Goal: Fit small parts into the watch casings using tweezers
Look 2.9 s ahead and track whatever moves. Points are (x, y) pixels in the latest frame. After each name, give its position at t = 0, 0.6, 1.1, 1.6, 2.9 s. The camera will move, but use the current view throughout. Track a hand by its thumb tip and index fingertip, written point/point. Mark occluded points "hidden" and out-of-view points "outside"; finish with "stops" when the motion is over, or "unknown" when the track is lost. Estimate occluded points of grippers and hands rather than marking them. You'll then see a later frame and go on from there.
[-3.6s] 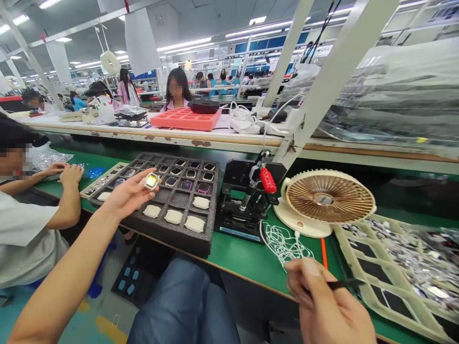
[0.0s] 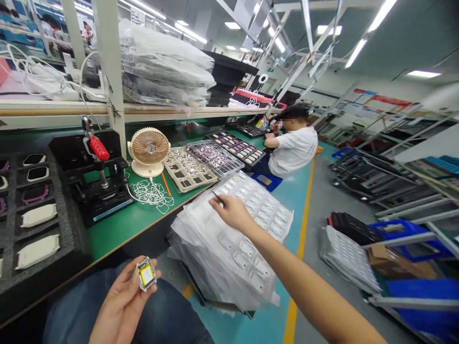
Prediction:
watch casing with yellow-edged battery: (146, 274) (143, 277) (145, 273) (143, 246) (142, 261)
black tweezers: (219, 199) hidden hidden (178, 223) (169, 254)
left hand: (144, 271)/(143, 258) (134, 276)/(135, 263) (141, 274)/(138, 259) (138, 248)/(134, 238) (143, 273)/(131, 261)
right hand: (211, 201)/(215, 208) (188, 169)/(192, 167) (190, 165)/(193, 164) (163, 229)/(165, 234) (148, 267)/(152, 263)

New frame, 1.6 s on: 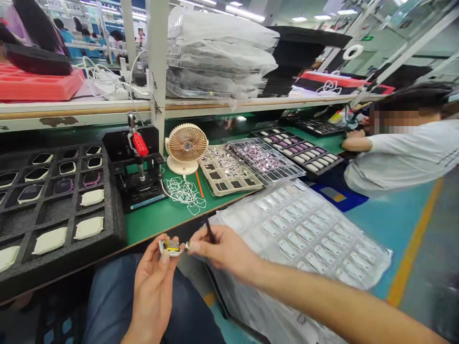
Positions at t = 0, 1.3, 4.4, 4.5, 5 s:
watch casing with yellow-edged battery: (171, 247) (169, 264) (184, 281) (181, 272) (174, 272)
black tweezers: (210, 233) (198, 264) (232, 284) (223, 285) (204, 294)
white watch back cover: hidden hidden (203, 269) (195, 267) (180, 270)
left hand: (166, 249)/(163, 236) (169, 276)/(158, 259) (180, 281)/(179, 262) (176, 277)/(174, 254) (175, 282)/(170, 259)
right hand: (193, 236)/(194, 240) (174, 272)/(178, 267) (203, 286)/(204, 273) (197, 282)/(197, 273) (185, 283)/(183, 274)

